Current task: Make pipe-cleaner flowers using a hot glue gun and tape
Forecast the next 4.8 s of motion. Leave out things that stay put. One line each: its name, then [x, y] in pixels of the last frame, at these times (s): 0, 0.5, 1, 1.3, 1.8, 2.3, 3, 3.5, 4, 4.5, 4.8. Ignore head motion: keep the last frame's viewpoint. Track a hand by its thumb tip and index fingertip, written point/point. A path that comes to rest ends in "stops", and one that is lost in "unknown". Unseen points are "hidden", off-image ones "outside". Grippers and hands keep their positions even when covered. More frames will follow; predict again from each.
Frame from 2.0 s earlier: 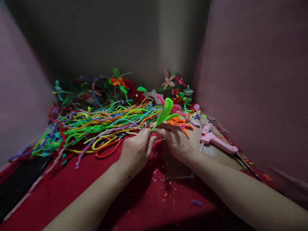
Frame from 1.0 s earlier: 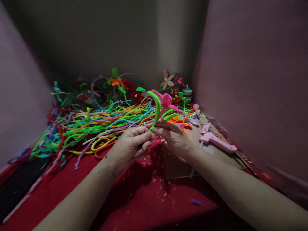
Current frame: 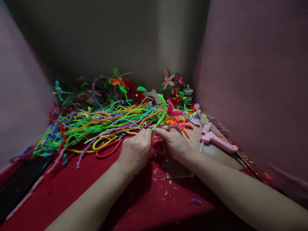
left hand: [149, 137]/[149, 137] [149, 134]/[152, 137] [155, 132]/[152, 142] [154, 131]/[154, 138] [152, 133]/[155, 138] [152, 133]/[152, 134] [152, 136]/[154, 137] [151, 138]/[153, 135] [154, 137]/[155, 131] [150, 136]/[151, 138] [150, 135]/[151, 139]
right hand: [154, 128]/[150, 129] [153, 129]/[147, 126] [154, 127]/[146, 124] [155, 129]/[147, 122] [155, 130]/[149, 131] [155, 129]/[150, 127] [155, 128]/[151, 128] [156, 128]/[152, 126] [156, 128]/[153, 128] [155, 129]/[150, 128] [154, 129]/[149, 127]

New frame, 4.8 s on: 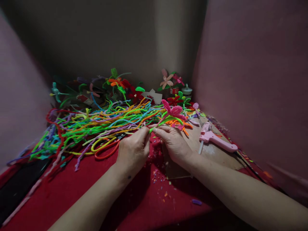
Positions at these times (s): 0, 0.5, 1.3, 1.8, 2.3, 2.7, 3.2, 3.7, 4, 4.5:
pink pipe-cleaner flower with green leaves: [167, 116] [166, 115] [164, 111] [161, 112] [162, 111] [159, 106] [156, 110] [159, 116] [157, 113] [157, 114]
left hand: [149, 136]/[150, 139] [148, 136]/[150, 138] [153, 131]/[149, 137] [151, 135]/[155, 136] [155, 133]/[156, 135] [149, 129]/[147, 134] [147, 131]/[147, 139] [145, 140]/[148, 139] [148, 135]/[146, 140] [147, 138]/[146, 144]

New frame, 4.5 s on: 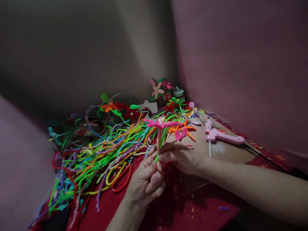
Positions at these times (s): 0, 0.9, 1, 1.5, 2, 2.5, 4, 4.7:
left hand: [158, 161]/[160, 168] [159, 159]/[157, 152] [157, 159]/[158, 153] [157, 155]/[157, 161] [157, 158]/[158, 162] [162, 158]/[163, 155] [160, 156]/[161, 161] [159, 160]/[161, 154]
right hand: [160, 160]/[157, 156] [159, 152]/[157, 154] [159, 152]/[157, 154] [156, 155]/[155, 152] [159, 158]/[158, 154] [159, 154]/[158, 152] stops

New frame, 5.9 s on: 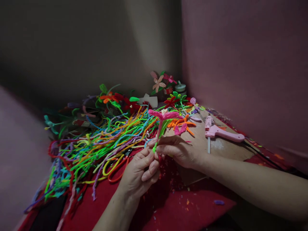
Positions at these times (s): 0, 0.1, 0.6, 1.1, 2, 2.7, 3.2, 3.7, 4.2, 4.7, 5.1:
left hand: [155, 152]/[156, 157] [157, 153]/[157, 159] [160, 156]/[160, 152] [157, 152]/[159, 159] [156, 157]/[158, 151] [158, 151]/[158, 159] [155, 153]/[157, 159] unknown
right hand: [157, 151]/[154, 155] [157, 151]/[154, 155] [156, 146]/[156, 148] [156, 149]/[153, 151] [157, 146]/[153, 149] [156, 148]/[149, 146] [157, 150]/[149, 149] [157, 147]/[151, 146] [156, 148]/[152, 147] [156, 148]/[149, 147] [157, 146]/[153, 149]

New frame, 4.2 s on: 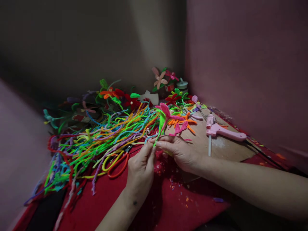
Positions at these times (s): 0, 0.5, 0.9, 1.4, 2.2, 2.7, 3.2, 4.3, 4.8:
left hand: [157, 150]/[160, 147] [158, 146]/[160, 152] [159, 146]/[161, 155] [157, 151]/[155, 144] [159, 147]/[159, 151] stops

